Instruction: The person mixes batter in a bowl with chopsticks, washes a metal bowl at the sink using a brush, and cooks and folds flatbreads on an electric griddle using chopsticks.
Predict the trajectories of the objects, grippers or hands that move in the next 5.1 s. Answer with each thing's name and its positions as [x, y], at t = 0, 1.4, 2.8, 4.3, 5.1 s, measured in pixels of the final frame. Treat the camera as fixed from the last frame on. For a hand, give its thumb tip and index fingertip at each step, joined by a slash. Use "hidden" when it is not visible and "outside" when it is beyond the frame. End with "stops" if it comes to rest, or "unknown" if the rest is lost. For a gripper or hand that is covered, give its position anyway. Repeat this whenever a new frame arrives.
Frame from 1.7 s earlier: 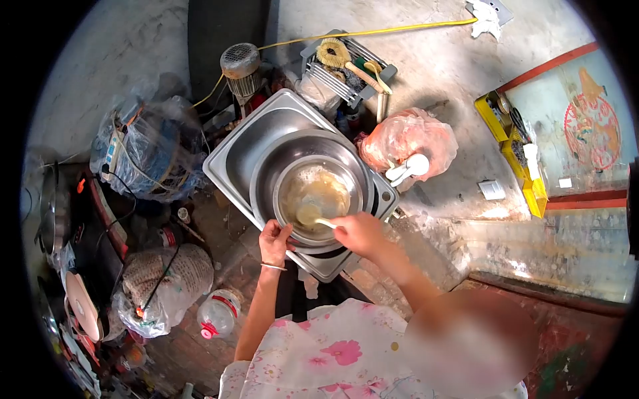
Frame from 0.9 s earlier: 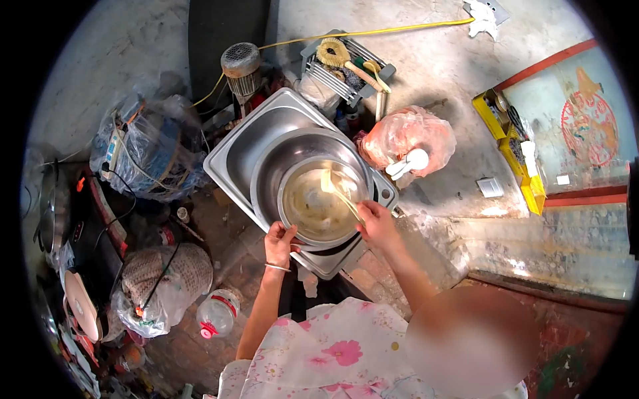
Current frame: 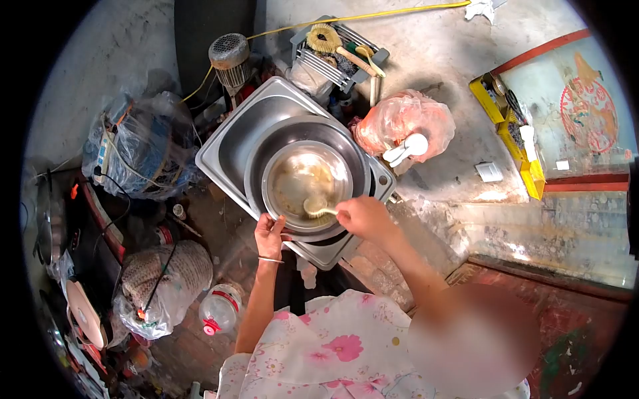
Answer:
small steel bowl: [308, 186] [312, 190] [313, 190] [326, 190] [318, 194]
cream plastic dish brush: [330, 210] [340, 175] [339, 198] [330, 189] [339, 217]
left hand: [283, 216]/[280, 218] [291, 218]/[288, 225] [290, 221]/[287, 227] [300, 221]/[297, 224] [292, 220]/[288, 224]
right hand: [342, 214]/[343, 215] [359, 194]/[354, 186] [352, 209]/[351, 207] [341, 199]/[343, 199] [354, 220]/[356, 222]

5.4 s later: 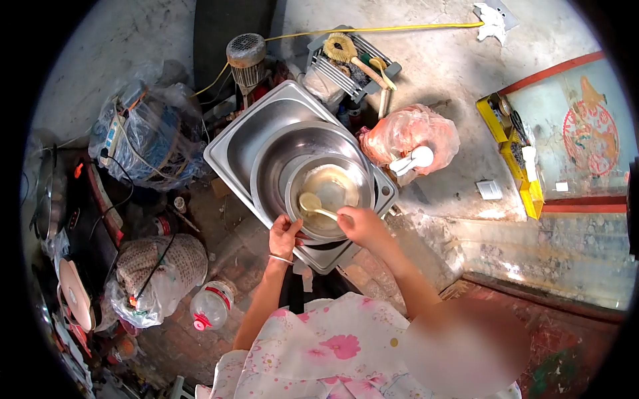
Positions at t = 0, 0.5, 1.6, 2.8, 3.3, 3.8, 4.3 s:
small steel bowl: [329, 198] [326, 189] [320, 199] [327, 196] [320, 189] [312, 187] [321, 191]
cream plastic dish brush: [327, 212] [319, 217] [357, 199] [358, 189] [338, 202] [347, 199] [343, 204]
left hand: [301, 220]/[297, 223] [300, 215]/[296, 217] [295, 218]/[290, 224] [300, 219]/[297, 223] [298, 216]/[294, 220] [282, 213]/[278, 217] [292, 216]/[288, 219]
right hand: [343, 218]/[342, 214] [336, 223]/[337, 222] [367, 213]/[365, 205] [369, 206]/[369, 198] [338, 191]/[331, 197] [357, 203]/[360, 203] [346, 207]/[347, 206]

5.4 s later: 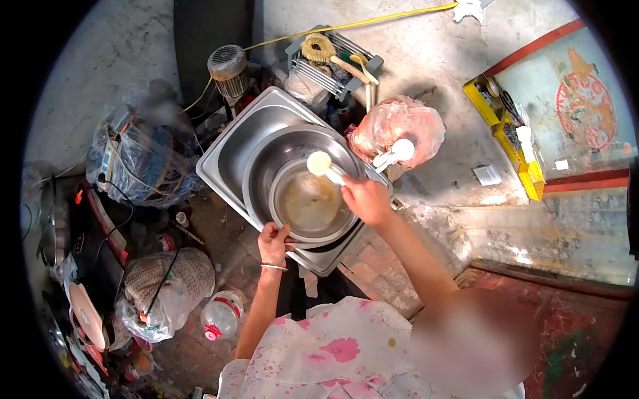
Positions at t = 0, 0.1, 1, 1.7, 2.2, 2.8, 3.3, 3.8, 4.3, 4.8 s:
small steel bowl: [313, 199] [315, 201] [302, 195] [300, 200] [297, 188] stops
cream plastic dish brush: [332, 175] [319, 183] [331, 218] [322, 213] [334, 211] [323, 203] [313, 210] stops
left hand: [287, 224]/[283, 232] [289, 226]/[285, 232] [278, 222]/[276, 229] [274, 224]/[271, 228] [278, 210]/[273, 218] [285, 202]/[281, 207] [257, 247]/[257, 245] [282, 336]/[287, 341] [292, 371]/[297, 366] [264, 391]/[265, 385]
right hand: [348, 190]/[347, 179] [336, 194]/[335, 185] [339, 223]/[337, 224] [336, 228]/[338, 222] [344, 226]/[338, 227] [331, 217]/[330, 222] [318, 225]/[322, 214] [329, 272]/[331, 268] [301, 336]/[298, 318] [240, 362]/[244, 353]

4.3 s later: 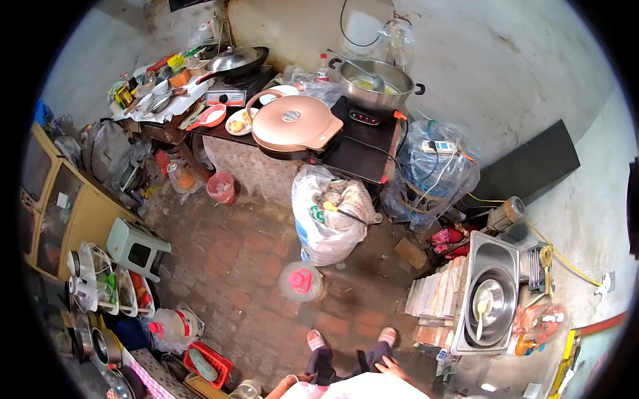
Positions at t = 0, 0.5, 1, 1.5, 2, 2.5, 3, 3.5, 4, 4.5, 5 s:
rose-gold electric griddle lid: [293, 122] [293, 122] [293, 122] [293, 122] [293, 122] [291, 115] [327, 94] [366, 121] [376, 130] [366, 122] [366, 122]
left hand: [322, 376]/[316, 377] [275, 355]/[274, 353] [213, 323]/[214, 324] [182, 257]/[184, 258] [177, 236]/[178, 237] [187, 189]/[188, 191] [195, 174]/[194, 175] [202, 180]/[203, 183] [201, 183]/[204, 187] [188, 171]/[190, 174] [144, 141]/[146, 142]
right hand: [376, 368]/[383, 358] [322, 325]/[327, 325] [279, 278]/[286, 283] [236, 215]/[243, 218] [241, 108]/[248, 106] [248, 99]/[252, 101] [320, 47]/[319, 52] [397, 86]/[395, 96] [423, 115]/[424, 125] [415, 211]/[420, 219] [257, 228]/[252, 237]

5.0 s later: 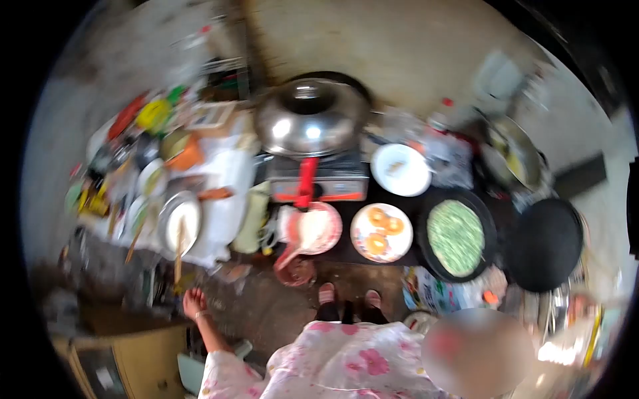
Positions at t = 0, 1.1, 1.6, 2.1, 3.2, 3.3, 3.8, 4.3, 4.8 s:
pair of wooden chopsticks: hidden hidden hidden hidden outside outside outside outside [485, 389]
left hand: [186, 290]/[190, 290] [374, 353]/[370, 354] [433, 373]/[430, 370] outside outside outside outside outside outside
right hand: [438, 342]/[429, 348] outside outside outside outside outside outside outside [494, 381]/[486, 388]

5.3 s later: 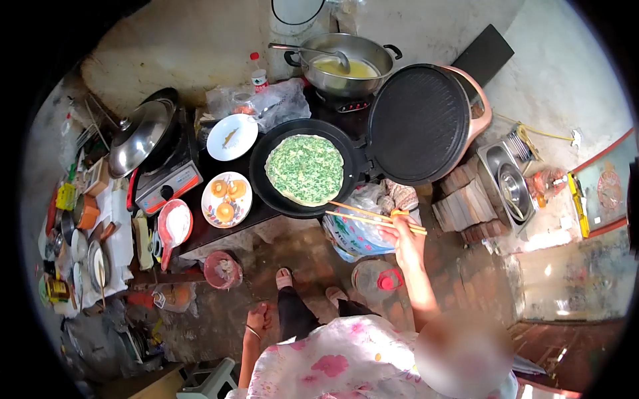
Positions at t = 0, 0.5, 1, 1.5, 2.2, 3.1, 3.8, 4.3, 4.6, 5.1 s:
pair of wooden chopsticks: [376, 218] [330, 211] [334, 210] [340, 203] [342, 213] [335, 139] [346, 214] [351, 211] [343, 162] [351, 170]
green herb flatbread: [305, 170] [305, 170] [305, 165] [303, 166] [302, 165] [295, 149] [296, 164] [296, 164] [293, 154] [289, 147]
left hand: [264, 304]/[272, 308] [232, 293]/[236, 296] [243, 289]/[245, 288] [243, 286]/[246, 289] [247, 285]/[250, 286] [247, 292]/[251, 295] [247, 286]/[250, 290] [247, 290]/[251, 293] [251, 291]/[253, 293] [250, 298]/[250, 297]
right hand: [399, 217]/[394, 216] [354, 209]/[344, 214] [356, 217]/[354, 218] [362, 203]/[362, 205] [362, 213]/[360, 216] [352, 134]/[351, 135] [364, 211]/[363, 215] [371, 210]/[366, 214] [356, 156]/[353, 158] [368, 165]/[364, 171]

